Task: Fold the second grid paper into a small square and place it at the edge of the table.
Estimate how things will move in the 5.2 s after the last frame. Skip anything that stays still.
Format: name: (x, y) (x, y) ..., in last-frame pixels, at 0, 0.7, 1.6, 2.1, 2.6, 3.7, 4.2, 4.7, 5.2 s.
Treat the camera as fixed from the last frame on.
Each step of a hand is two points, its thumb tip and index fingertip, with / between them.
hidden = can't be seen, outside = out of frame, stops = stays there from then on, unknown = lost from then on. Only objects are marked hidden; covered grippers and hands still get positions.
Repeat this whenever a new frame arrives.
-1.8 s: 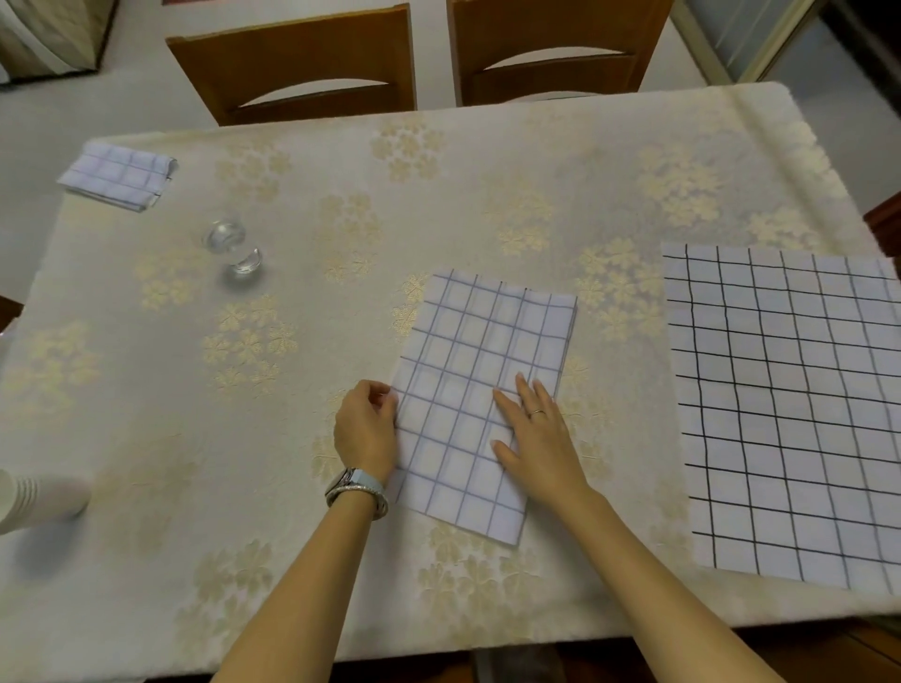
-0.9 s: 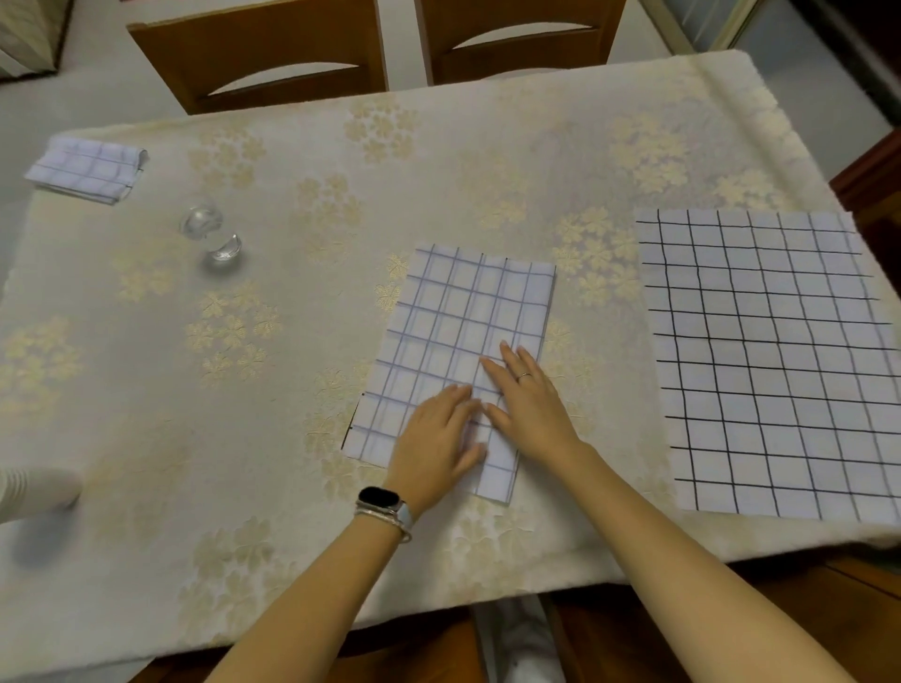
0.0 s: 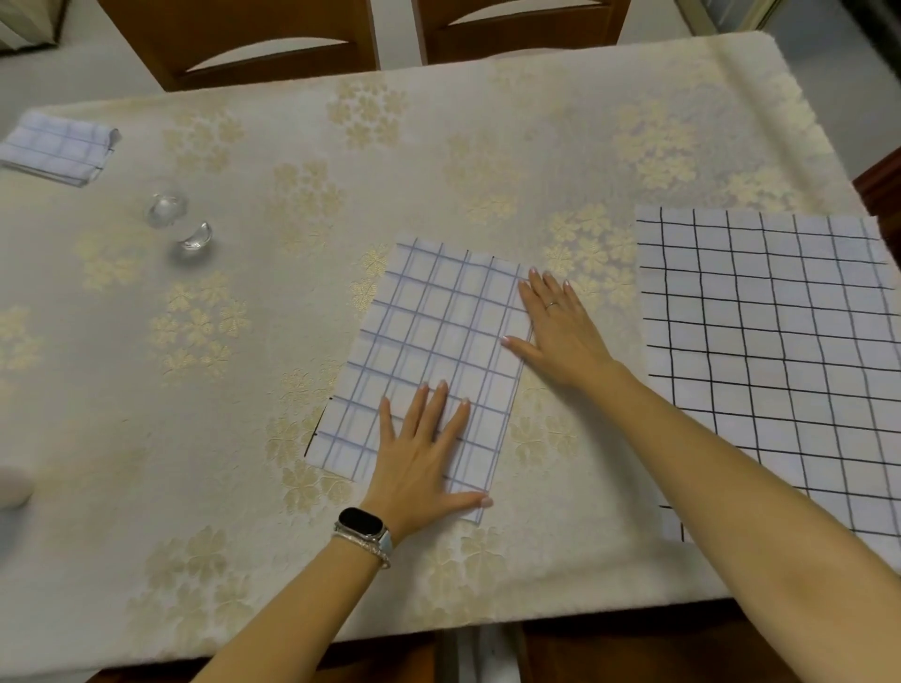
white grid paper with blue lines: (425, 372) (425, 372) (435, 366) (469, 397) (471, 399) (476, 356) stops
left hand: (492, 496)/(462, 401) (429, 522)/(434, 471) (413, 494)/(423, 465) (384, 467)/(387, 439) (406, 459)/(408, 436) (412, 373)/(400, 351) (500, 386)/(473, 334) (519, 399)/(505, 351) (547, 428)/(526, 379)
right hand: (504, 335)/(527, 279) (493, 505)/(464, 471) (487, 472)/(460, 449) (578, 470)/(535, 455) (572, 455)/(555, 436) (562, 349)/(573, 335) (505, 370)/(518, 318) (560, 359)/(576, 321) (554, 363)/(567, 348)

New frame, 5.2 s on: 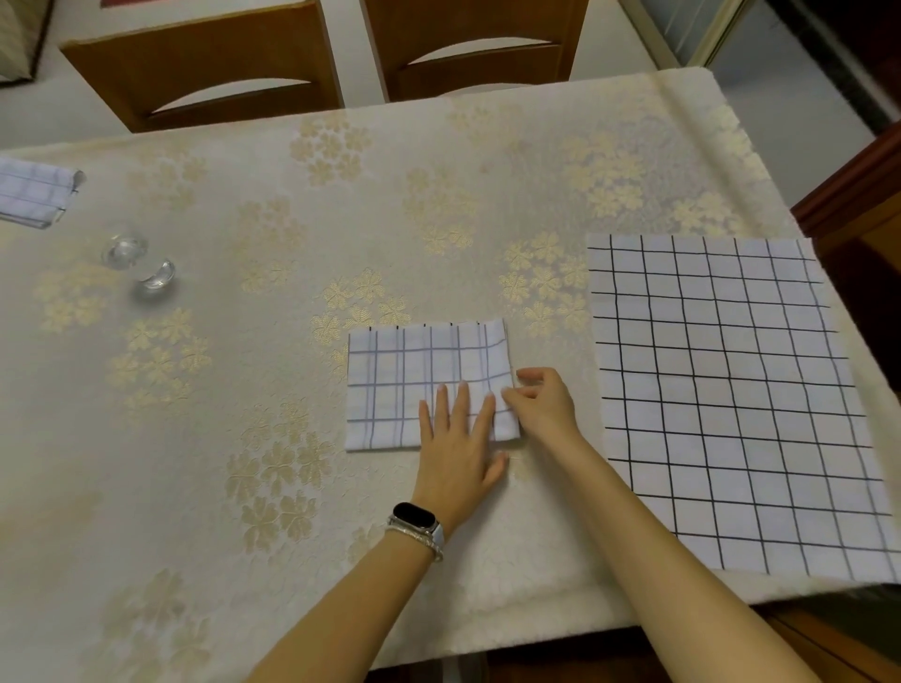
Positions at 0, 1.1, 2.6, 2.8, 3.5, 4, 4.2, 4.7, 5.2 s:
white grid paper with blue lines: (429, 386) (435, 448) (434, 436) (434, 436) (430, 443) (449, 504) (454, 512) (446, 522) (412, 544)
left hand: (502, 454)/(483, 405) (440, 526)/(451, 487) (414, 463)/(404, 420) (421, 463)/(405, 420) (417, 456)/(395, 417) (402, 479)/(389, 478) (409, 491)/(397, 495) (401, 510)/(402, 541) (369, 528)/(386, 519)
right hand: (507, 389)/(522, 373) (516, 472)/(502, 465) (470, 392)/(490, 402) (478, 395)/(481, 375) (451, 429)/(455, 377) (513, 475)/(538, 458) (495, 503)/(521, 482) (470, 502)/(470, 496) (420, 500)/(428, 485)

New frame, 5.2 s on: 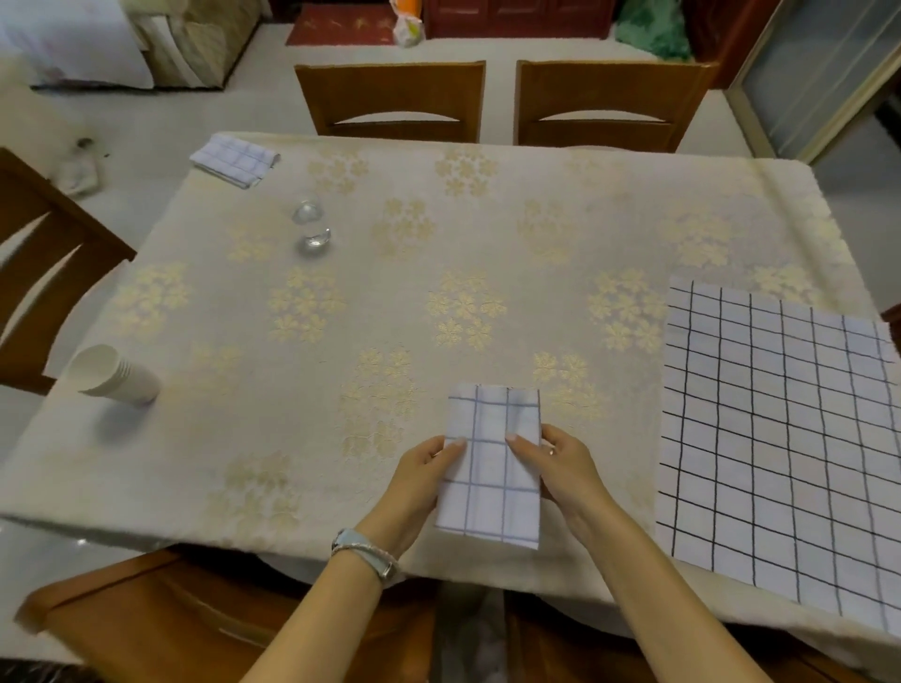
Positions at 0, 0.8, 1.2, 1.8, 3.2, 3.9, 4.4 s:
white grid paper with blue lines: (491, 465) (100, 507) outside outside outside (56, 35) (183, 112)
left hand: (464, 440)/(473, 443) outside outside outside outside outside (107, 0)/(110, 8)
right hand: (508, 429)/(512, 425) outside outside outside outside outside (106, 38)/(120, 43)

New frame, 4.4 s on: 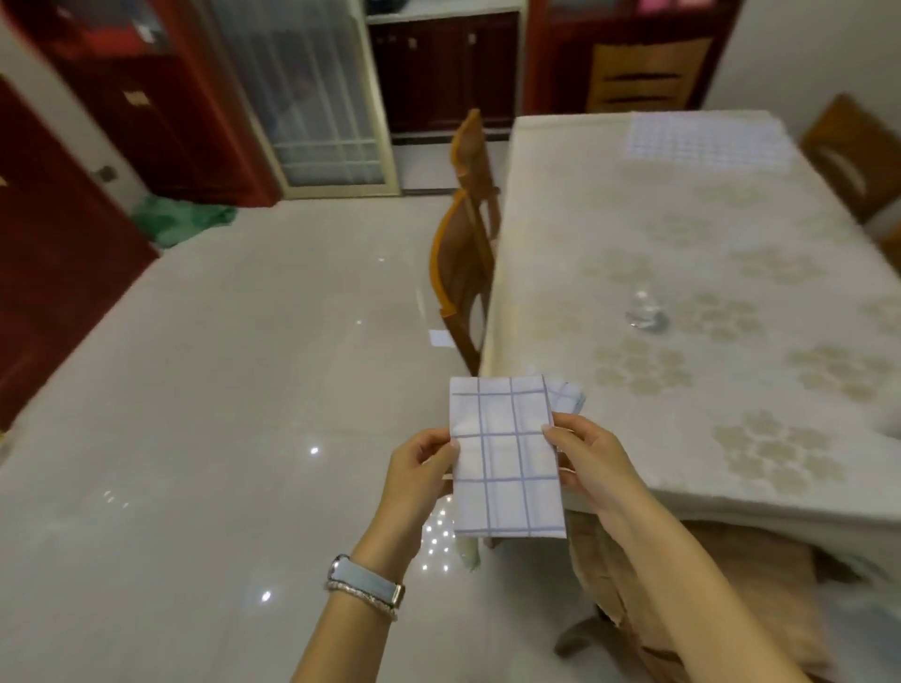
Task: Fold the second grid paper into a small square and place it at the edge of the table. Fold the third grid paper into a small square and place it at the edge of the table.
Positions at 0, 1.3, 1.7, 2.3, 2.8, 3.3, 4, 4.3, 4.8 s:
white grid paper with blue lines: (504, 455) (618, 455) (616, 449) (616, 449) hidden hidden hidden hidden hidden
left hand: (459, 442)/(471, 440) (580, 398)/(583, 392) (511, 264)/(525, 259) (226, 217)/(261, 200) (49, 199)/(88, 183) (125, 97)/(151, 89) (240, 18)/(258, 14) outside outside
right hand: (546, 427)/(537, 419) (659, 417)/(662, 404) (680, 290)/(669, 275) (497, 188)/(468, 175) (290, 150)/(278, 144) (303, 79)/(293, 76) (345, 8)/(343, 6) outside outside

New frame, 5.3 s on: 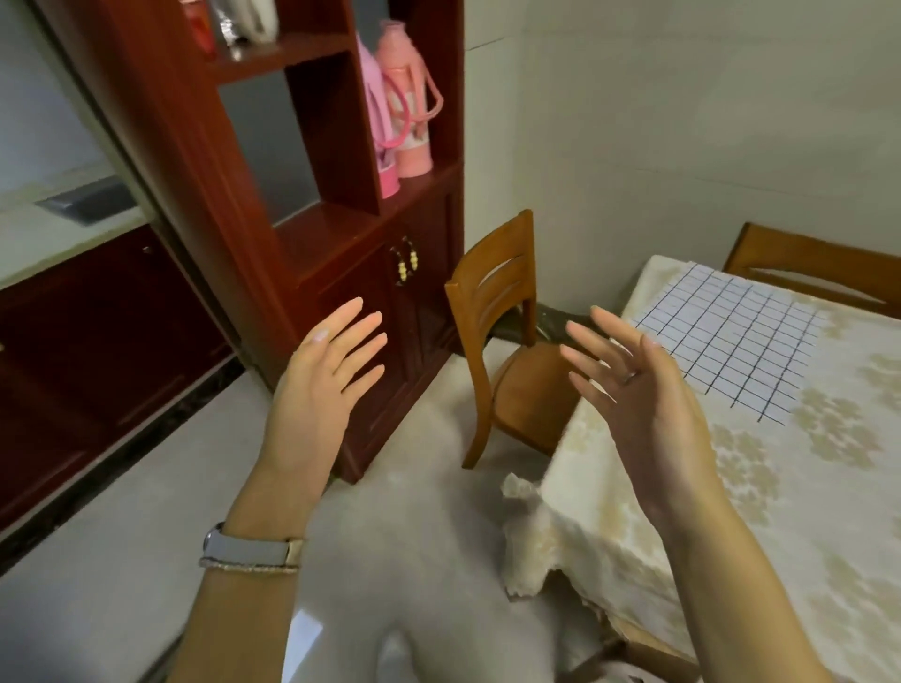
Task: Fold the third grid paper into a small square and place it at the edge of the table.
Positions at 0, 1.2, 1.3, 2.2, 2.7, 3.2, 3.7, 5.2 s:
white grid paper with black lines: (735, 335) (735, 335) (735, 335) (735, 335) (735, 335) (708, 333) (696, 308) (665, 354)
left hand: (323, 330)/(359, 300) (529, 170)/(549, 168) (553, 181)/(573, 179) (623, 335)/(651, 328) (613, 355)/(641, 349) (624, 350)/(636, 349) (637, 313)/(653, 307) (642, 287)/(639, 294)
right hand: (644, 335)/(591, 313) (674, 223)/(659, 211) (687, 232)/(673, 220) (660, 334)/(677, 329) (652, 354)/(669, 352) (655, 362)/(672, 356) (664, 320)/(660, 329) (747, 357)/(751, 362)

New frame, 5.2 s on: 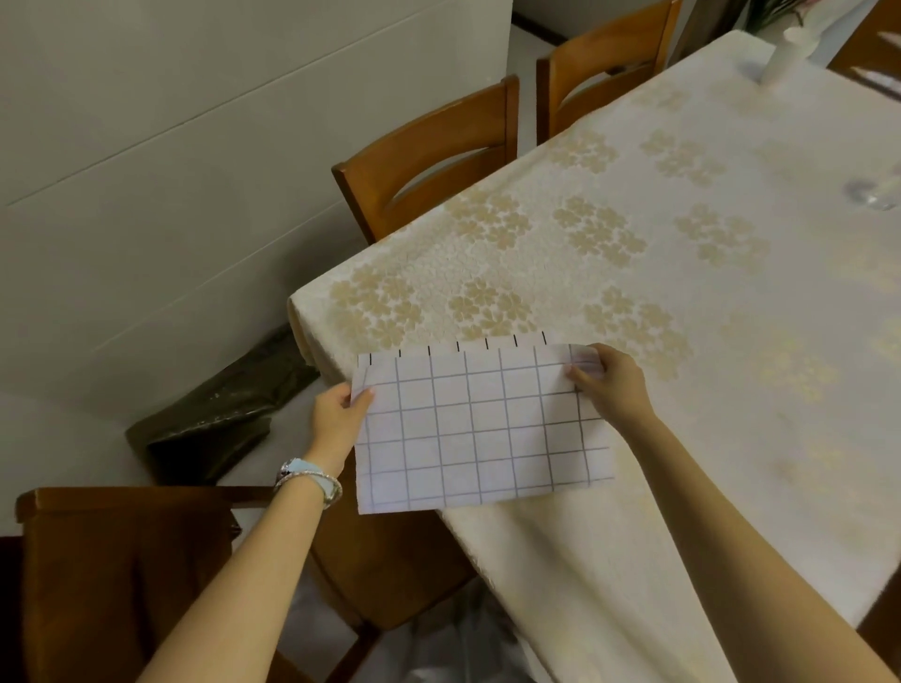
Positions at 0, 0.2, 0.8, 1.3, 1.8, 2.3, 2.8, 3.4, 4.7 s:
white grid paper with black lines: (481, 424) (478, 416) (475, 417) (471, 413) (471, 413) (471, 413) (470, 416) (474, 417) (589, 458)
left hand: (369, 388)/(373, 392) (366, 379)/(368, 385) (366, 372)/(360, 376) (476, 456)/(475, 426) (466, 472)/(449, 422) (509, 501)/(519, 455) (531, 514)/(532, 468) (542, 518)/(544, 469) (698, 534)/(701, 486)
right hand: (567, 366)/(571, 365) (555, 351)/(565, 341) (549, 348)/(564, 333) (482, 437)/(478, 404) (517, 446)/(527, 403) (588, 459)/(603, 431) (588, 453)/(603, 439) (596, 456)/(610, 440) (701, 525)/(702, 530)

